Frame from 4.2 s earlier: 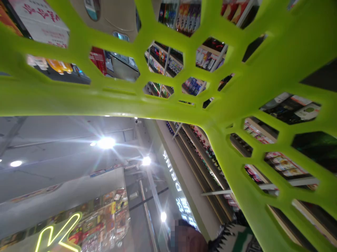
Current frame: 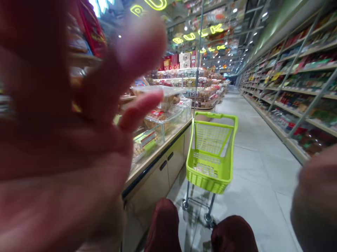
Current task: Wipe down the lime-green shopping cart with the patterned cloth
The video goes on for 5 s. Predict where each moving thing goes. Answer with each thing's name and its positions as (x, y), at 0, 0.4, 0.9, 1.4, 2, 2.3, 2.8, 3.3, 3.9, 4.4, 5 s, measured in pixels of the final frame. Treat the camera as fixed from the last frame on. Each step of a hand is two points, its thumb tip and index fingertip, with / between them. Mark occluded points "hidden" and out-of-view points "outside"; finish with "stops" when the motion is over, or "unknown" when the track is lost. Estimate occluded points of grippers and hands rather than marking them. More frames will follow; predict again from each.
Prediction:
white patterned cloth: (204, 170) (204, 170) (203, 166) (203, 162) (208, 172) (206, 172) (212, 175) (217, 176) (214, 182) (214, 178) (212, 170)

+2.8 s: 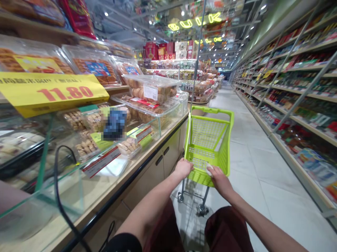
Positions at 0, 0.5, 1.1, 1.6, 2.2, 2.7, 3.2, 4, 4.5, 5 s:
lime-green shopping cart: (207, 154) (208, 153) (209, 151) (208, 150) (208, 150) (210, 147) (210, 147) (211, 150) (211, 152) (216, 182)
white patterned cloth: (210, 169) (214, 170) (211, 176) (211, 172) (210, 164) (209, 153) (194, 150) (217, 175) (207, 176) (213, 222)
left hand: (194, 168)/(190, 169) (193, 168)/(195, 158) (207, 176)/(207, 171) (211, 177)/(209, 172) (205, 166)/(208, 164) (196, 151)/(195, 147) (193, 147)/(193, 146) (214, 181)/(215, 172) (195, 171)/(197, 171) (201, 204)/(205, 198)
right hand: (212, 176)/(204, 167) (216, 178)/(211, 169) (210, 181)/(212, 166) (215, 175)/(217, 163) (213, 168)/(212, 166) (215, 142)/(217, 141) (211, 174)/(209, 164) (222, 170)/(221, 162) (216, 175)/(216, 164) (215, 214)/(221, 197)

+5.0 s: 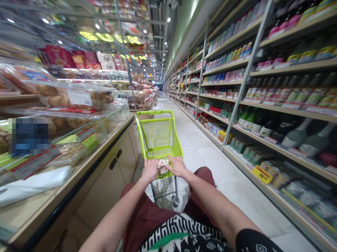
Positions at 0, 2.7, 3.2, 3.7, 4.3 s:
lime-green shopping cart: (159, 146) (171, 144) stops
white patterned cloth: (163, 166) (173, 166) (171, 160) (172, 148) (189, 155)
left hand: (157, 167)/(158, 163) (169, 167)/(175, 163) (167, 161)/(170, 160) (173, 153)/(173, 146) (168, 161)/(167, 164)

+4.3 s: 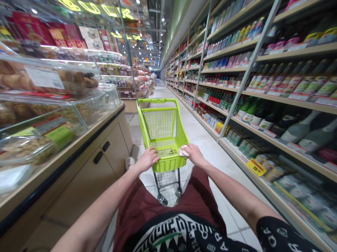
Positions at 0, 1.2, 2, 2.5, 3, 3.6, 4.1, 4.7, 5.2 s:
lime-green shopping cart: (163, 139) (156, 138) (165, 136) (169, 135) (168, 137) (162, 139) stops
white patterned cloth: (183, 151) (163, 153) (186, 147) (188, 149) (198, 143) (177, 139) (155, 139) (157, 142) (151, 126)
left hand: (160, 157)/(159, 160) (141, 151)/(143, 153) (170, 156)/(172, 154) (170, 144)/(169, 136) (153, 138)/(158, 130) (146, 143)/(152, 132) (153, 133)/(153, 133) (155, 140)/(152, 142) (142, 130)/(143, 127)
right hand: (182, 154)/(180, 150) (169, 158)/(161, 154) (190, 149)/(183, 145) (191, 149)/(188, 143) (198, 144)/(197, 139) (177, 140)/(176, 134) (158, 129)/(157, 131) (162, 127)/(162, 131) (152, 131)/(149, 124)

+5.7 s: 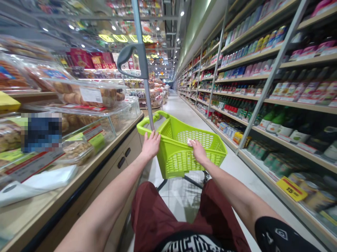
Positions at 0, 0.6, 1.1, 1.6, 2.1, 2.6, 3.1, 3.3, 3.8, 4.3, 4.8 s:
lime-green shopping cart: (184, 147) (184, 146) (184, 146) (185, 147) (185, 143) (186, 140) (185, 140) (185, 139) (186, 137) stops
white patterned cloth: (191, 143) (202, 146) (213, 147) (195, 146) (188, 144) (158, 91) (150, 120) (145, 112) (157, 134) (155, 148) (156, 144)
left hand: (158, 143)/(161, 135) (164, 147)/(167, 137) (169, 149)/(172, 140) (169, 150)/(171, 139) (164, 145)/(167, 135) (154, 132)/(154, 124) (149, 139)/(149, 127) (149, 140)/(149, 127) (152, 135)/(151, 128) (157, 147)/(157, 144) (150, 159)/(149, 156)
right hand: (191, 146)/(186, 140) (204, 151)/(200, 144) (216, 151)/(212, 146) (200, 151)/(195, 146) (193, 148)/(187, 143) (165, 95)/(157, 91) (154, 125)/(148, 124) (150, 114)/(144, 111) (160, 134)/(155, 129) (157, 154)/(152, 145) (158, 152)/(153, 151)

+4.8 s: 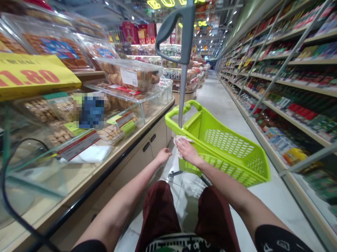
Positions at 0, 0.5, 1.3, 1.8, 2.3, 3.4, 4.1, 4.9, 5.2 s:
lime-green shopping cart: (216, 148) (216, 148) (216, 148) (221, 149) (222, 150) (224, 156) (222, 153) (215, 151) (216, 151)
white patterned cloth: (180, 142) (185, 155) (185, 159) (197, 155) (212, 158) (249, 177) (234, 177) (217, 168) (210, 167)
left hand: (172, 155)/(171, 151) (182, 158)/(183, 153) (174, 164)/(175, 157) (188, 169)/(192, 159) (199, 173)/(204, 163) (227, 189)/(235, 178) (214, 180)/(221, 172) (198, 173)/(204, 164) (194, 172)/(201, 162)
right hand: (181, 151)/(176, 148) (188, 155)/(184, 151) (185, 165)/(181, 162) (200, 164)/(195, 159) (214, 168)/(209, 161) (249, 187)/(243, 178) (234, 187)/(229, 179) (215, 173)/(212, 166) (211, 174)/(206, 169)

